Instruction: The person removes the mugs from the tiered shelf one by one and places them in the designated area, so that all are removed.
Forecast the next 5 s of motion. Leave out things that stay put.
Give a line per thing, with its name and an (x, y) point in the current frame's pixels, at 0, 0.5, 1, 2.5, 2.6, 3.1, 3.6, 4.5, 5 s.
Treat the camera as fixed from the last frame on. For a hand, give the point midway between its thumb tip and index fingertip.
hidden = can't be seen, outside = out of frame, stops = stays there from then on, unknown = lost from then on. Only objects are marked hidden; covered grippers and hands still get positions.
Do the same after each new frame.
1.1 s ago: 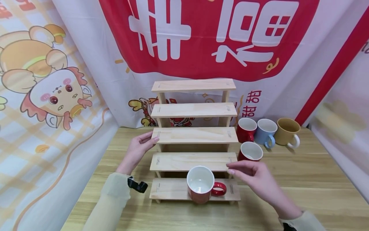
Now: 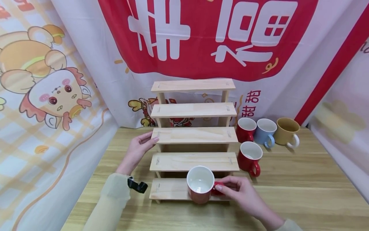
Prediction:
red mug with white interior: (201, 185) (202, 186) (203, 185) (276, 133) (281, 133) (289, 137) (282, 148) (278, 157) (278, 157)
right hand: (213, 185) (214, 183) (216, 182) (294, 141) (298, 140) (302, 143) (292, 153) (284, 163) (300, 156)

